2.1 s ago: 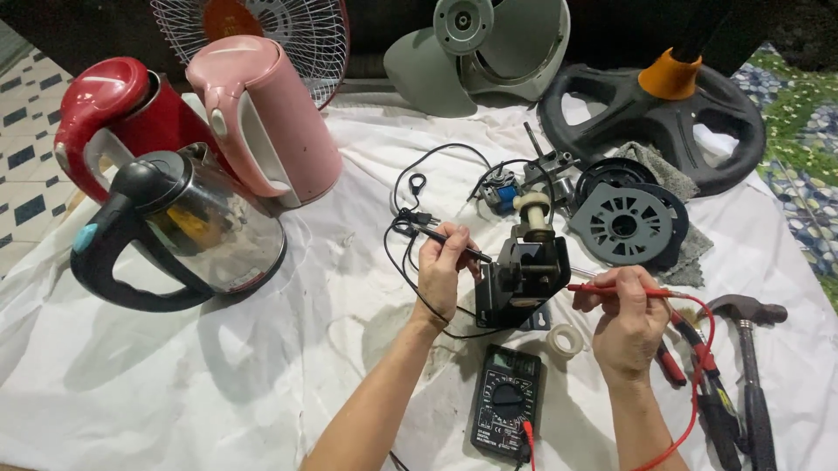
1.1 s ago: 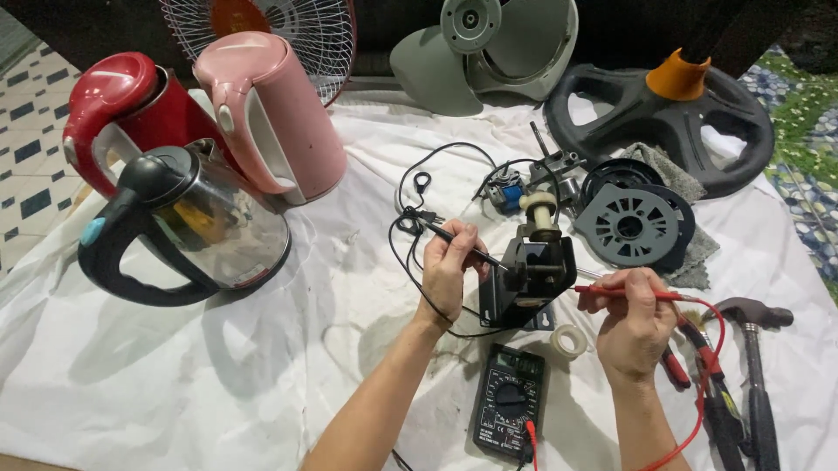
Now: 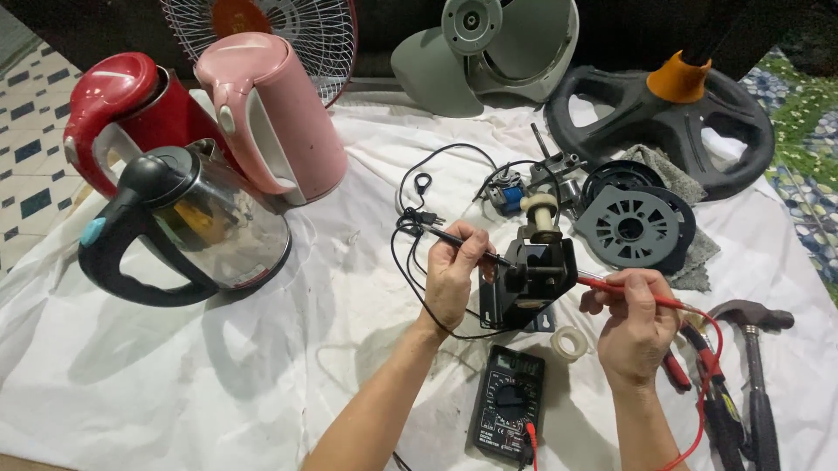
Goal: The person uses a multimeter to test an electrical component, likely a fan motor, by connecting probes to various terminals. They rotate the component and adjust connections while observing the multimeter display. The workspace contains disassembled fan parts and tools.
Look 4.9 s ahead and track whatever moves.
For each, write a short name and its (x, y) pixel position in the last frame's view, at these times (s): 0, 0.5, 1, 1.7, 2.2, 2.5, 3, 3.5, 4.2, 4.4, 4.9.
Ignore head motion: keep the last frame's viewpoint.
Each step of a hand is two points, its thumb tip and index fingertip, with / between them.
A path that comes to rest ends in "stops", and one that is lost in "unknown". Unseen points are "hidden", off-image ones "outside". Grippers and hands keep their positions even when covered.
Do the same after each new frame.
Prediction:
black multimeter probe: (466, 246) (471, 248) (462, 253) (459, 288) (459, 287) (456, 291) (505, 323) (502, 323) (470, 304) (448, 289) (453, 288)
red multimeter probe: (626, 292) (625, 290) (624, 287) (621, 282) (619, 283) (621, 286) (590, 322) (588, 315) (600, 314) (605, 304) (607, 290)
left hand: (483, 229)/(487, 247) (488, 231)/(490, 250) (473, 234)/(479, 251) (476, 277)/(478, 286) (490, 280)/(486, 282) (479, 279)/(479, 289) (526, 324)/(528, 313) (523, 319)/(528, 305) (489, 300)/(489, 303) (462, 279)/(467, 290) (478, 283)/(480, 288)
right hand: (636, 276)/(609, 280) (630, 275)/(606, 277) (609, 278)/(605, 274) (623, 270)/(601, 280) (617, 271)/(597, 281) (616, 271)/(595, 285) (576, 309)/(572, 303) (577, 302)/(575, 299) (585, 301)/(578, 304) (588, 291)/(581, 301) (591, 282)/(579, 293)

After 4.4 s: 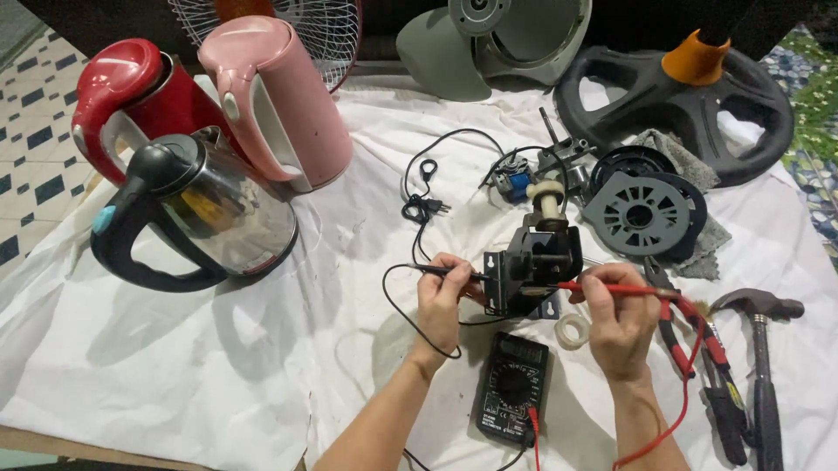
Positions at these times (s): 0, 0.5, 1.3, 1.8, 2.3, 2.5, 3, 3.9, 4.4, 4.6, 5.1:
black multimeter probe: (452, 272) (456, 273) (445, 303) (406, 310) stops
black power cord with plug: (422, 208) (422, 208) (422, 208) (422, 208) (420, 207) (424, 206) (419, 207) (458, 220) (441, 199) (400, 170) (453, 201)
left hand: (465, 262)/(471, 273) (481, 266)/(484, 272) (452, 303)/(465, 283) (385, 289)/(424, 266) (426, 292)/(428, 269) (405, 303)/(405, 287) (478, 210)/(492, 202) (467, 229)/(459, 214) (455, 206)/(451, 192) (408, 173)/(404, 158) (442, 205)/(465, 193)
right hand: (591, 274)/(584, 284) (594, 265)/(583, 276) (604, 299)/(589, 271) (633, 292)/(605, 266) (464, 319)/(463, 298) (464, 297)/(468, 291) (509, 307)/(503, 298) (526, 296)/(550, 235) stops

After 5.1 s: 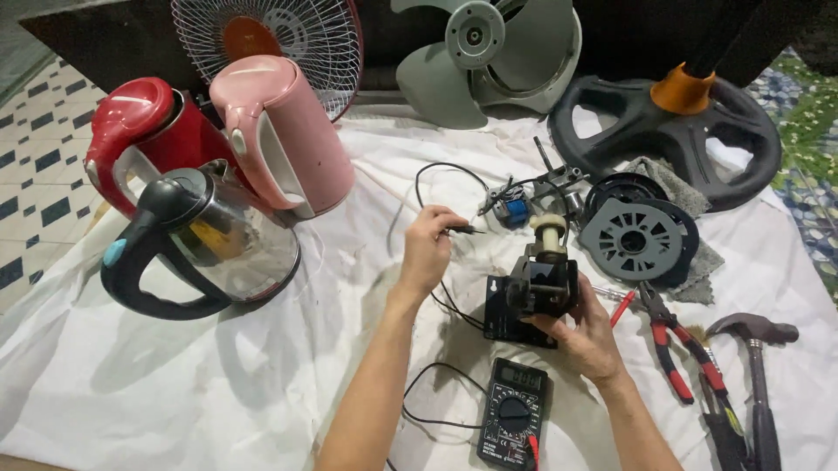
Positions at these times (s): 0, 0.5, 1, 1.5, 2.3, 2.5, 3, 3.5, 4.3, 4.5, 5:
black power cord with plug: (454, 229) (465, 237) (450, 258) (448, 255) (462, 268) (467, 265) (495, 260) (497, 231) (508, 225) (498, 220) (528, 210)
left hand: (444, 234)/(467, 223) (446, 239)/(470, 228) (421, 238)/(422, 229) (454, 217)/(447, 223) (459, 227)/(455, 224) (462, 220)/(456, 218) (496, 281)/(494, 237) (486, 239)/(483, 236) (516, 253)/(510, 230) (493, 239)/(492, 229) (537, 225)/(529, 210)
right hand: (528, 323)/(553, 264) (526, 322)/(553, 262) (529, 324)/(554, 264) (528, 322)/(551, 263) (550, 319)/(571, 266) (566, 316)/(607, 252) (497, 261)/(507, 250) (511, 206)/(524, 209) (513, 209)/(523, 216) (511, 223)/(512, 210) (573, 261)/(568, 255)

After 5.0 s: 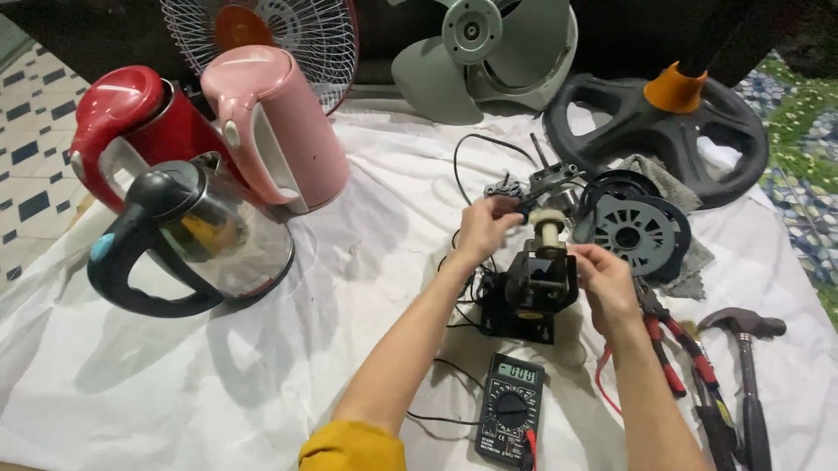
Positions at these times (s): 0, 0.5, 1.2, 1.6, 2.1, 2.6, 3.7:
black motor assembly with cream spindle: (537, 285) (546, 287) (564, 292) (569, 289) (565, 290) (548, 292) (549, 295)
black power cord with plug: (524, 205) (566, 238) stops
left hand: (532, 221)/(525, 205) (502, 246)/(516, 243) (535, 328)/(515, 256) (536, 326)/(514, 258) (534, 326)/(513, 258) (539, 328)/(515, 259) (529, 318)/(514, 259)
right hand: (568, 256)/(563, 250) (557, 275)/(551, 265) (549, 299)/(544, 288) (542, 300)/(542, 293) (547, 313)/(546, 290) (552, 280)/(552, 304) (559, 295)/(553, 292)

